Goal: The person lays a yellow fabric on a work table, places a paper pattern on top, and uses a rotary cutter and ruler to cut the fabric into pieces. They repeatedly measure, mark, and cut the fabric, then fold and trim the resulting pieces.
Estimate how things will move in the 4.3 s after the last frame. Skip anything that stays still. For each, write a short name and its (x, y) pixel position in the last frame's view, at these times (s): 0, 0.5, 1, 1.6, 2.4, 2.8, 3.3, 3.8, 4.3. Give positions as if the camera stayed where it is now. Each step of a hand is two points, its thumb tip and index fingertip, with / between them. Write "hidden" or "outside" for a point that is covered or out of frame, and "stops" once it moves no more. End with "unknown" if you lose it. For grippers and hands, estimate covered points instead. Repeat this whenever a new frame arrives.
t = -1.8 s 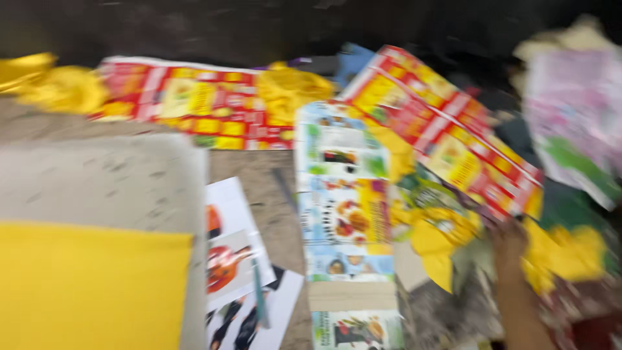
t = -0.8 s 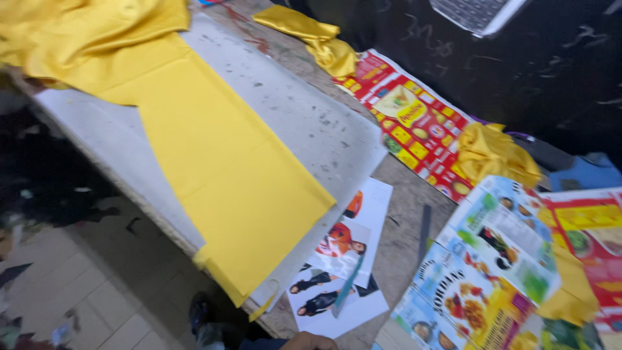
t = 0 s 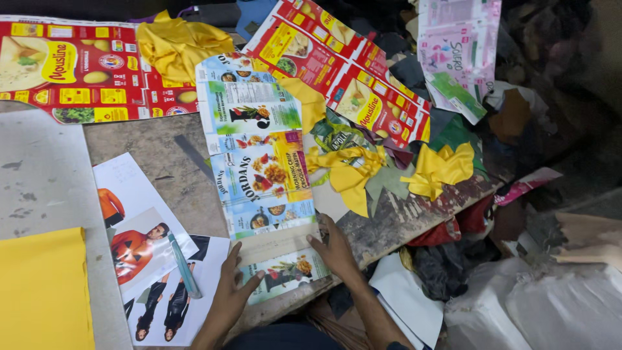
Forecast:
Jordans cereal box pattern piece: (261, 175) (274, 170) (350, 93) (329, 104) stops
curved grey cardboard pattern piece: hidden hidden hidden hidden hidden (319, 87) (247, 151) (188, 154) outside
pink Solero box pattern piece: hidden hidden hidden hidden hidden (338, 148) (271, 176) (189, 210) (80, 221)
folded yellow satin scrap: (307, 101) (307, 101) (307, 101) (307, 101) (250, 115) (264, 75) (271, 94) stops
ragged yellow satin scraps: (348, 170) (348, 170) (348, 170) (348, 170) (327, 179) (335, 182) (301, 178) stops
left hand: (259, 275)/(238, 247) (271, 293)/(273, 267) (254, 328)/(260, 309) (233, 340)/(239, 321) (225, 349)/(231, 331) outside/(216, 336) outside outside outside
right hand: (311, 237)/(323, 214) (319, 179)/(323, 168) (340, 140)/(338, 130) (276, 200)/(279, 193) (292, 163)/(296, 159) (347, 94)/(353, 85) (268, 151)/(256, 151) (205, 158)/(211, 151) outside

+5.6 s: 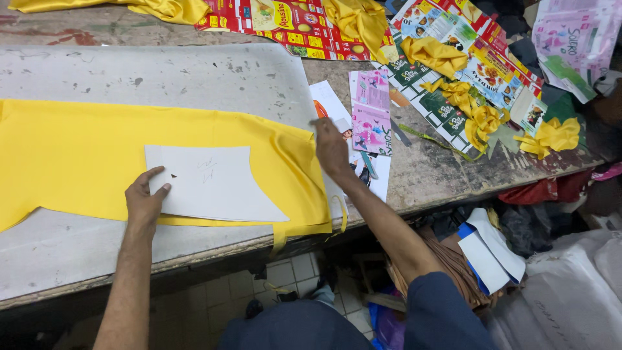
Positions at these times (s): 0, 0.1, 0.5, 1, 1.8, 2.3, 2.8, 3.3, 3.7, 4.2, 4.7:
curved grey cardboard pattern piece: (207, 183) (206, 184) (207, 185) (208, 186) (239, 172) (250, 178) (250, 180) (247, 181) (274, 185) stops
pink Solero box pattern piece: (370, 112) (370, 112) (370, 112) (370, 112) (370, 112) (370, 112) (370, 112) (370, 112) (370, 112) (393, 96) (245, 120)
large yellow satin fabric: (102, 158) (102, 158) (101, 160) (95, 160) (115, 162) stops
left hand: (171, 188)/(164, 170) (171, 189)/(164, 170) (171, 189)/(164, 170) (168, 190)/(161, 171) (197, 180)/(191, 164) (216, 181)/(209, 163) (209, 187)/(197, 169) (204, 193)/(193, 177) (206, 201)/(202, 185) (343, 210)/(339, 193) (258, 140)/(247, 134)
right hand: (318, 139)/(310, 128) (301, 174)/(284, 166) (325, 155)/(327, 150) (309, 143)/(316, 140) (320, 173)/(317, 167) (323, 214)/(321, 204) (326, 215)/(322, 209) (324, 217)/(321, 212) (368, 178)/(373, 159) (396, 120)/(396, 112) (337, 151)/(339, 109)

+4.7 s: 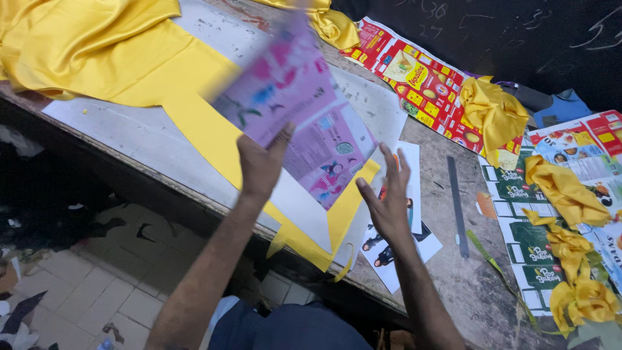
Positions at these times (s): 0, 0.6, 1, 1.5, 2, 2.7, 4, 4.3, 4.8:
pink Solero box pattern piece: (296, 112) (206, 106) (210, 105) (210, 106) (207, 106) (206, 107) (204, 107) (206, 107) (220, 105)
left hand: (292, 129)/(289, 121) (210, 112)/(204, 104) (213, 117)/(210, 110) (212, 117)/(208, 111) (208, 113)/(198, 103) (165, 91)/(158, 77) (158, 91)/(165, 77) (165, 95)/(172, 83) (233, 156)/(237, 148)
right hand: (359, 184)/(383, 148) (242, 164)/(254, 147) (242, 163)/(251, 152) (241, 164)/(253, 152) (238, 167)/(251, 155) (239, 164)/(253, 148) (239, 163)/(252, 147) (239, 165)/(251, 146) (407, 234)/(415, 221)

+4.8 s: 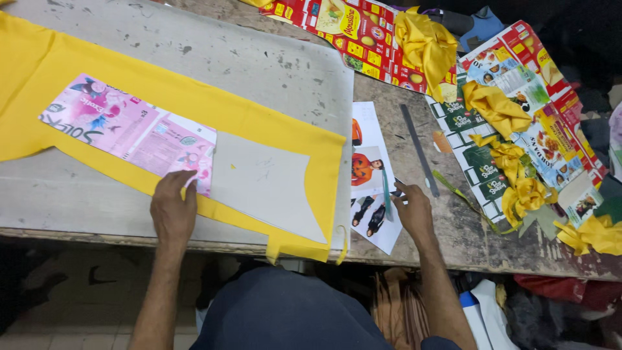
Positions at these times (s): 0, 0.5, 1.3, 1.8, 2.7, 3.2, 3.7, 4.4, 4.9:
teal utility knife: (387, 194) (392, 190) (365, 154) (131, 129) (103, 128) (248, 189) (246, 184) (314, 213) (371, 228)
left hand: (192, 184)/(192, 173) (286, 257)/(285, 249) (167, 218)/(161, 207) (88, 136)/(96, 96) (90, 119)/(70, 107) (92, 116)/(72, 106) (231, 184)/(231, 165) (233, 183)/(233, 169) (228, 190)/(232, 175)
right hand: (390, 197)/(393, 182) (397, 192)/(402, 180) (365, 162)/(364, 147) (144, 142)/(123, 126) (117, 138)/(99, 130) (246, 195)/(231, 187) (254, 193)/(241, 185) (318, 219)/(305, 212) (392, 231)/(368, 225)

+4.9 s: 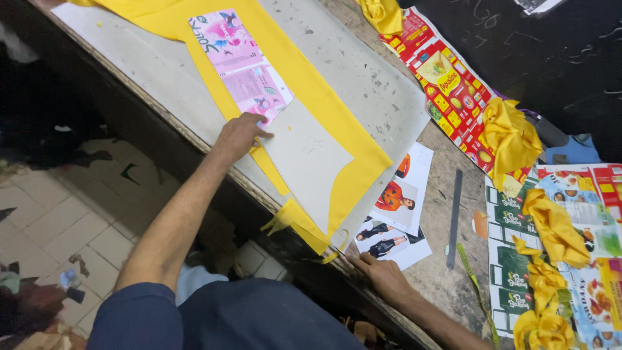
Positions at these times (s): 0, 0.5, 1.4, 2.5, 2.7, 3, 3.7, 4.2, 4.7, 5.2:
teal utility knife: (348, 258) (333, 253) (291, 226) (332, 169) (336, 164) (333, 165) (316, 190) (312, 213) (310, 239) (323, 230)
large yellow satin fabric: (262, 34) (262, 34) outside (261, 33) stops
left hand: (256, 141)/(268, 131) (254, 140)/(251, 137) (60, 10)/outside (321, 154)/(338, 149) (329, 156)/(348, 154) (327, 159)/(350, 162) (327, 162)/(350, 164) (329, 162)/(347, 162) (314, 192)/(328, 188) (312, 174)/(335, 162)
right hand: (365, 273)/(347, 253) (341, 267)/(333, 248) (293, 237)/(298, 225) (324, 170)/(339, 167) (329, 163)/(343, 160) (327, 166)/(339, 163) (308, 198)/(320, 189) (305, 221)/(313, 210) (305, 250)/(313, 232) (321, 245)/(321, 229)

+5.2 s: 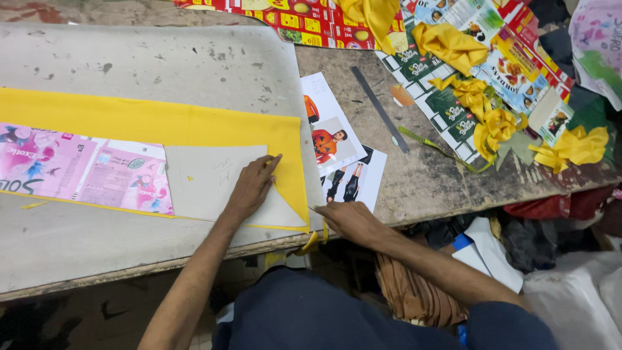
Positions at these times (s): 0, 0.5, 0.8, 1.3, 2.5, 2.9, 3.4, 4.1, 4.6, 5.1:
curved grey cardboard pattern piece: (222, 184) (222, 184) (222, 184) (222, 184) (217, 177) (212, 176) (194, 175) stops
pink Solero box pattern piece: (81, 170) (81, 170) (81, 170) (81, 170) (81, 170) (81, 170) (71, 166) (77, 166) (79, 157) (78, 159)
teal utility knife: (319, 210) (312, 167) (241, 209) (245, 195) (264, 208) (264, 209) (165, 203) (153, 194) (156, 181) (155, 179)
left hand: (269, 181)/(277, 157) (254, 180)/(262, 161) (193, 193)/(195, 172) (163, 217)/(165, 180) (200, 148)/(193, 142) (193, 143)/(188, 133) (23, 168)/outside outside (3, 145)/outside outside
right hand: (328, 222)/(317, 210) (317, 176)/(314, 162) (241, 213)/(242, 198) (236, 199)/(248, 188) (248, 211)/(267, 198) (247, 211)/(266, 198) (152, 205)/(178, 199) (136, 205)/(162, 189) (148, 180)/(160, 162) (146, 183)/(159, 167)

